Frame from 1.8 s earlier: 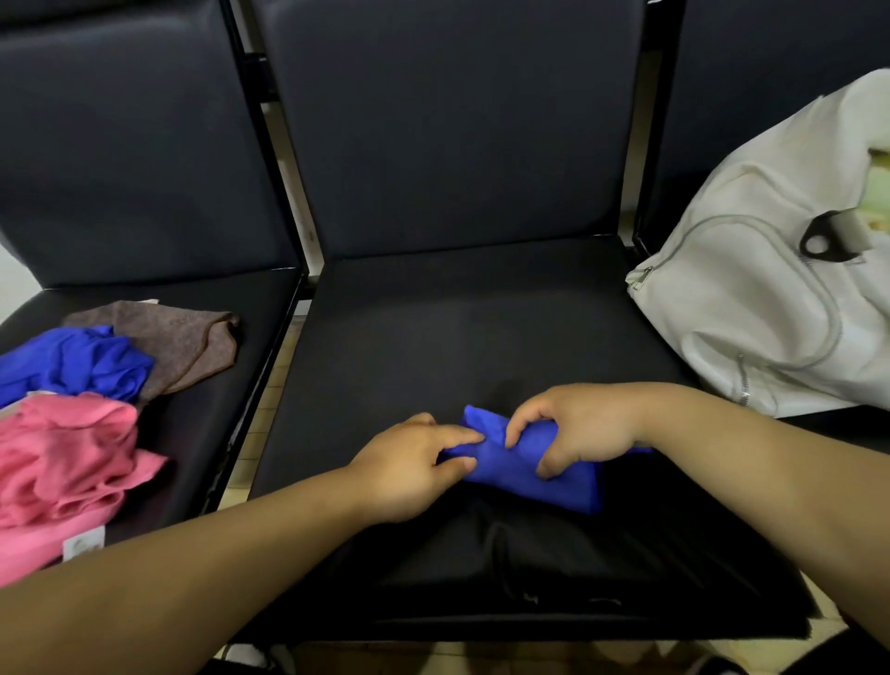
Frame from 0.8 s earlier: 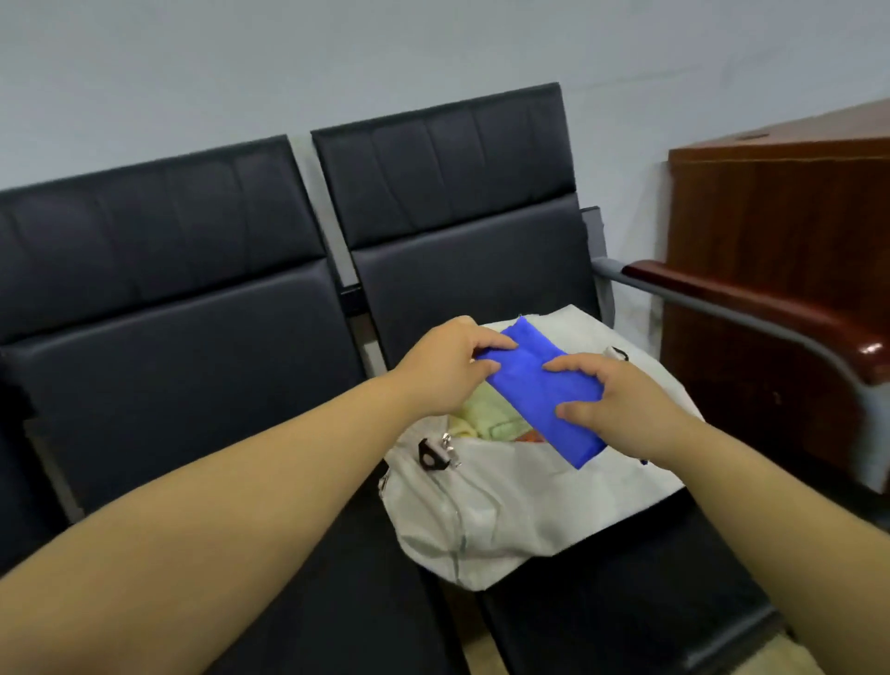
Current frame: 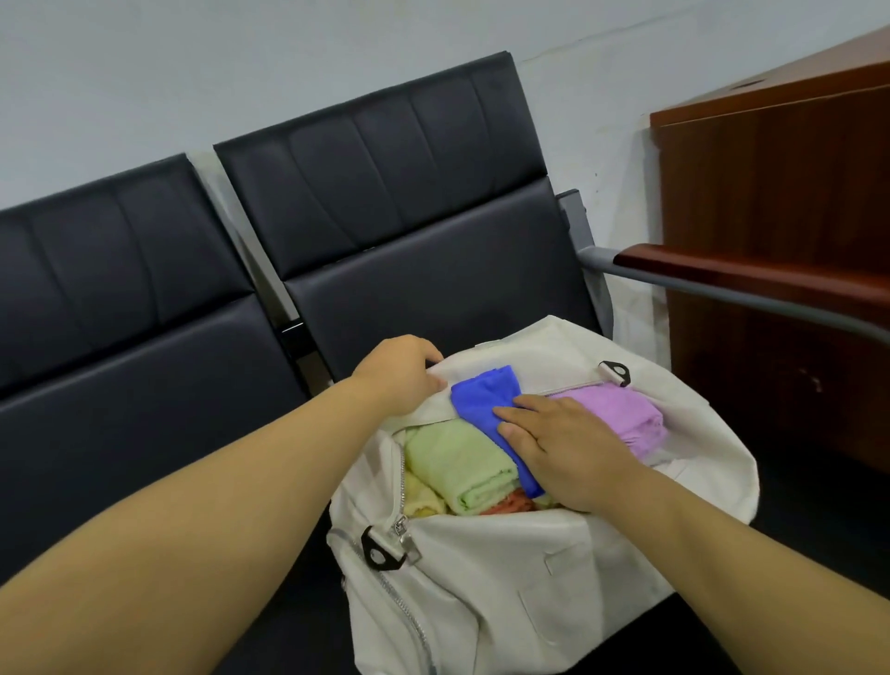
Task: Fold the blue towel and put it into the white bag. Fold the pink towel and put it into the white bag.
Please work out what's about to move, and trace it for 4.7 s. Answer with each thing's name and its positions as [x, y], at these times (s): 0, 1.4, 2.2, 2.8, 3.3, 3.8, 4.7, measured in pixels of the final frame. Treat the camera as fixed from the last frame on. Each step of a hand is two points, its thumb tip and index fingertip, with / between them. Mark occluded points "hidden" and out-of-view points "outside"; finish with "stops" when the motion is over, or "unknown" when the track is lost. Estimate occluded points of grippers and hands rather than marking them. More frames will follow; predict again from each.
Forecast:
folded blue towel: [494, 415] [514, 432] stops
left hand: [441, 378]/[443, 363] outside outside outside outside outside outside
right hand: [512, 424]/[496, 405] outside outside outside outside outside outside

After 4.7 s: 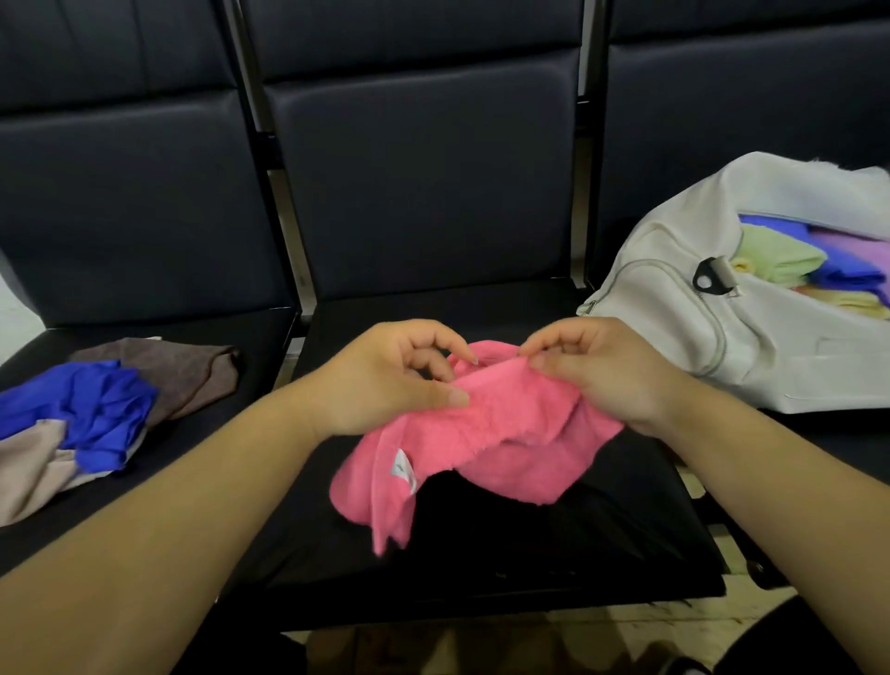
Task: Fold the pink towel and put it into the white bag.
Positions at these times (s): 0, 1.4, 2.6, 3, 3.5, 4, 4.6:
pink towel: [480, 431] [430, 409] [453, 414] [450, 390] [444, 403] [452, 400] [453, 387]
left hand: [468, 404]/[475, 363] [411, 340]/[416, 322] [416, 404]/[437, 379] [399, 358]/[428, 362] [404, 438]/[442, 438] [430, 366]/[435, 347] [414, 349]/[433, 338]
right hand: [531, 363]/[519, 355] [470, 388]/[447, 351] [490, 400]/[472, 404] [478, 399]/[467, 395] [497, 370]/[487, 372] [494, 424]/[484, 420] [504, 425]/[487, 427]

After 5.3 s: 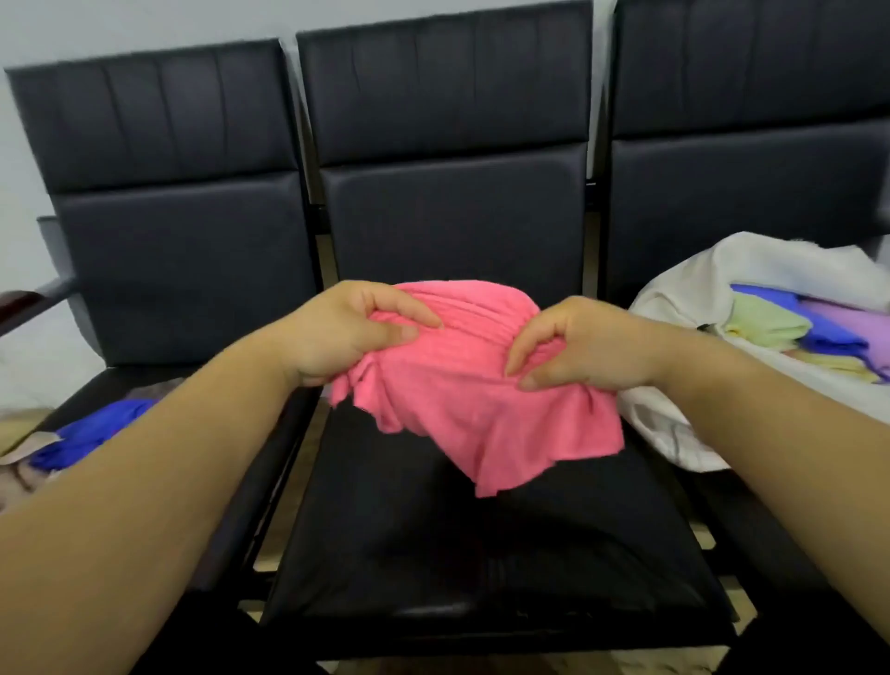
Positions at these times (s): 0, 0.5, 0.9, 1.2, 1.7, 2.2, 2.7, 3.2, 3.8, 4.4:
pink towel: [476, 379] [417, 331] [413, 261] [446, 236] [472, 460] [473, 512] [478, 514] [475, 515] [475, 501] [474, 502]
left hand: [414, 341]/[435, 334] [361, 234]/[396, 202] [325, 137]/[365, 106] [342, 212]/[385, 181] [400, 503]/[426, 483] [408, 529]/[423, 528] [383, 465]/[408, 432] [375, 442]/[379, 430] [382, 406]/[390, 398] [376, 408]/[384, 403]
right hand: [521, 392]/[506, 377] [520, 217]/[496, 193] [513, 112]/[469, 113] [536, 175]/[490, 178] [532, 480]/[512, 471] [536, 519]/[524, 509] [550, 458]/[526, 430] [540, 435]/[541, 427] [543, 404]/[544, 402] [532, 412]/[549, 422]

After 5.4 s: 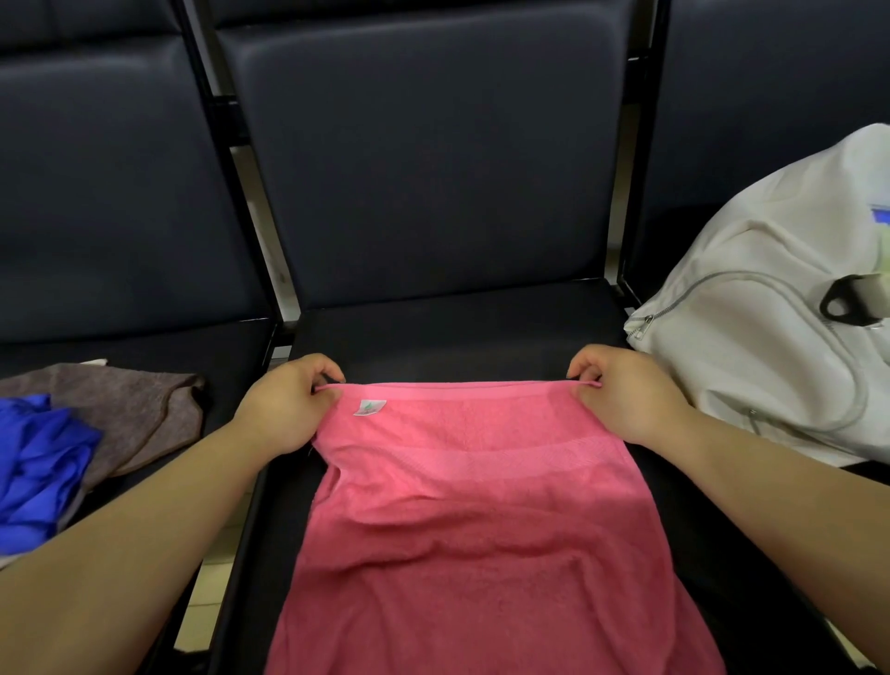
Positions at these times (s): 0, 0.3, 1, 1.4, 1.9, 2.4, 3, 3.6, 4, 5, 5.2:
pink towel: [484, 523] [483, 521] [479, 526] [438, 349] [430, 307] [454, 495] [449, 440] [450, 430] [461, 430] [506, 494] [520, 575]
left hand: [332, 388]/[341, 383] [327, 386]/[338, 381] [302, 398]/[320, 391] [184, 174]/[185, 149] [174, 346]/[179, 325] [267, 527]/[283, 508] [301, 371]/[316, 361] [306, 367]/[304, 353] [412, 449]/[408, 410] [435, 632]/[455, 615] [404, 596]/[424, 583]
right hand: [576, 386]/[570, 382] [571, 388]/[568, 379] [577, 369]/[575, 361] [618, 133]/[626, 111] [656, 277]/[663, 262] [612, 474]/[610, 457] [537, 357]/[535, 352] [551, 338]/[549, 328] [539, 389]/[520, 357] [600, 611]/[578, 597] [623, 606]/[610, 584]

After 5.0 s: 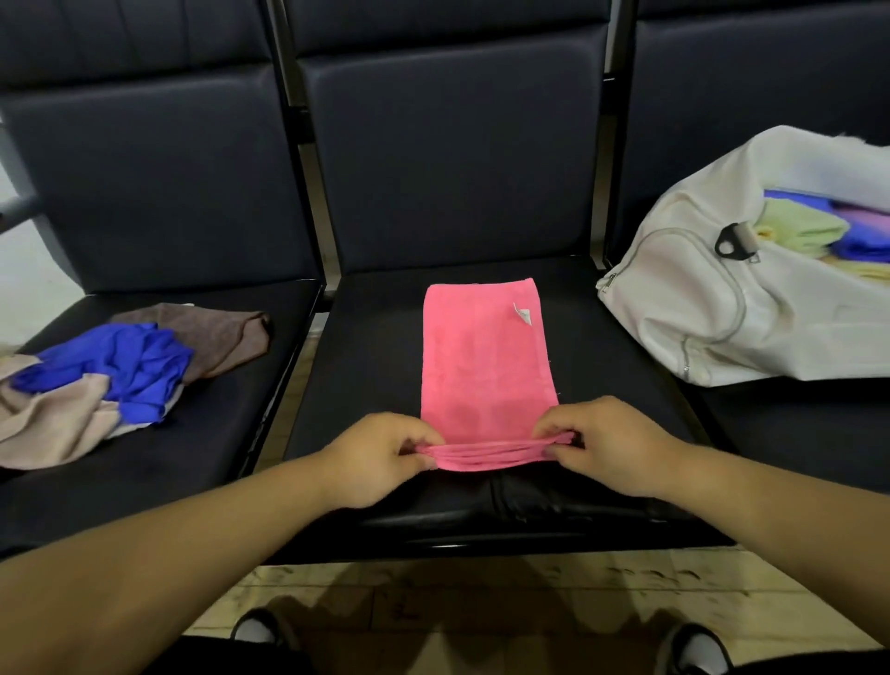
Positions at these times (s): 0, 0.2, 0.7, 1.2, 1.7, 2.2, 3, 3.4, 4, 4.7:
pink towel: [487, 376] [485, 400] [484, 352] [482, 354] [481, 397] [484, 396] [476, 388] [497, 412] [830, 220] outside
left hand: [432, 464]/[447, 456] [412, 410]/[425, 400] [429, 317]/[436, 316] [445, 374]/[455, 359] [427, 448]/[452, 415] [431, 382]/[432, 356] [438, 387]/[438, 383] [451, 421]/[467, 392] [682, 233]/[726, 189] [793, 168]/[822, 176]
right hand: [549, 457]/[534, 446] [556, 430]/[546, 410] [535, 323]/[537, 308] [514, 370]/[505, 352] [529, 426]/[511, 409] [534, 374]/[523, 369] [489, 400]/[475, 387] [493, 434]/[456, 403] [780, 270]/[755, 217] outside

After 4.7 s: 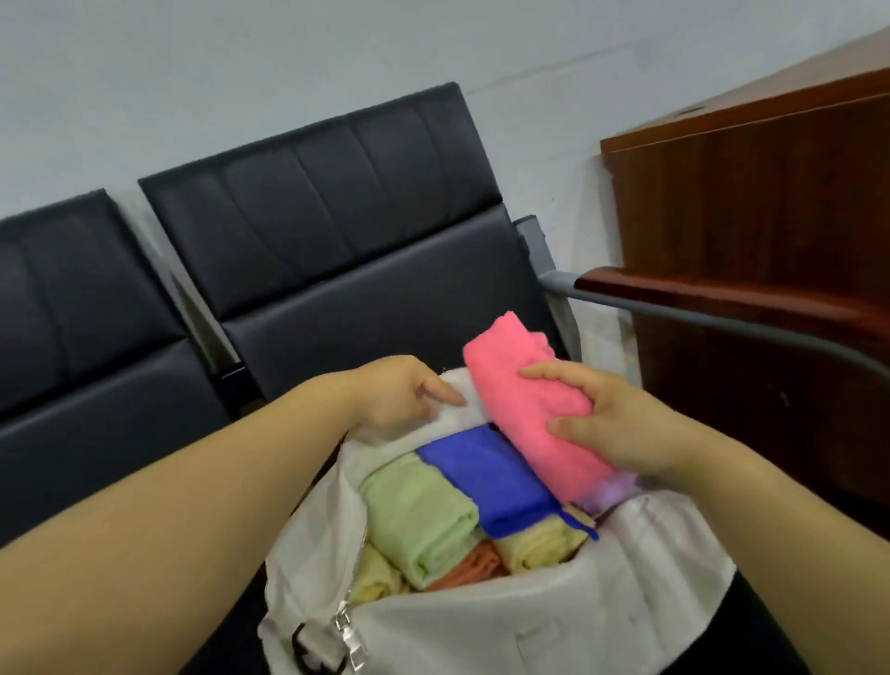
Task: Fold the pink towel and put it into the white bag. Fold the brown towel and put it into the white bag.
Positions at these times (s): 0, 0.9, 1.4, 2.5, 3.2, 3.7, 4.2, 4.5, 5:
pink towel: [535, 406] [493, 402] [515, 408] [305, 630] stops
left hand: [429, 411]/[462, 405] [426, 350]/[449, 335] [443, 357]/[472, 343] outside outside outside outside outside outside
right hand: [554, 428]/[520, 379] [530, 415]/[508, 404] [496, 419]/[502, 394] outside outside outside outside outside outside

